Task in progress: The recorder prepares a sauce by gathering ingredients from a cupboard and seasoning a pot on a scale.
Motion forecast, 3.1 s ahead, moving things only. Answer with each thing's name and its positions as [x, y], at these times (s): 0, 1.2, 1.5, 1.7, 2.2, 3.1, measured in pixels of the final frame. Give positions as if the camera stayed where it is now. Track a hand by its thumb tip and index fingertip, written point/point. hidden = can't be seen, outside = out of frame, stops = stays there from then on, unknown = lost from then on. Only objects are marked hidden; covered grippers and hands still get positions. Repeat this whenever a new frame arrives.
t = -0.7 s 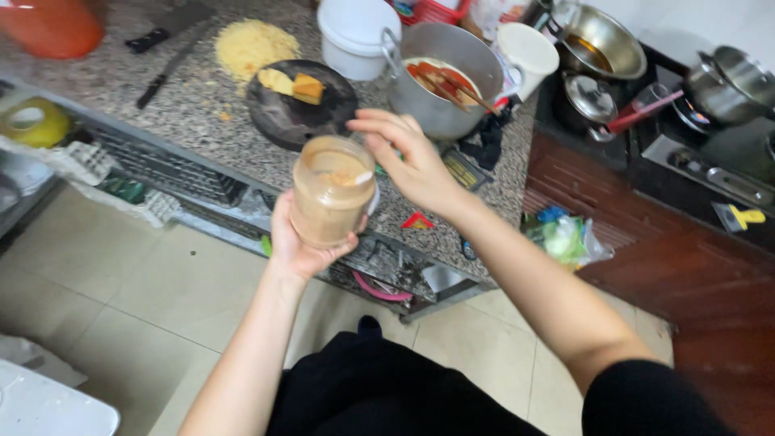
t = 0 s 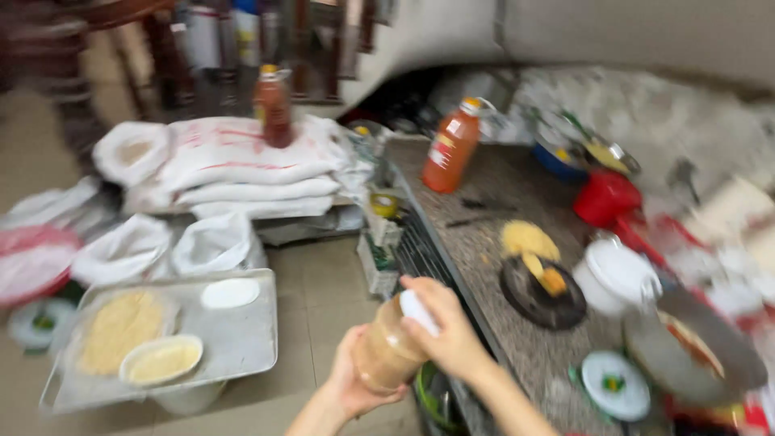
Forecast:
clear jar of tan paste: [391, 345] outside outside outside outside outside
white jar lid: [419, 312] outside outside outside outside outside
left hand: [364, 331]/[400, 341] outside outside outside outside outside
right hand: [418, 321]/[418, 283] outside outside outside outside outside

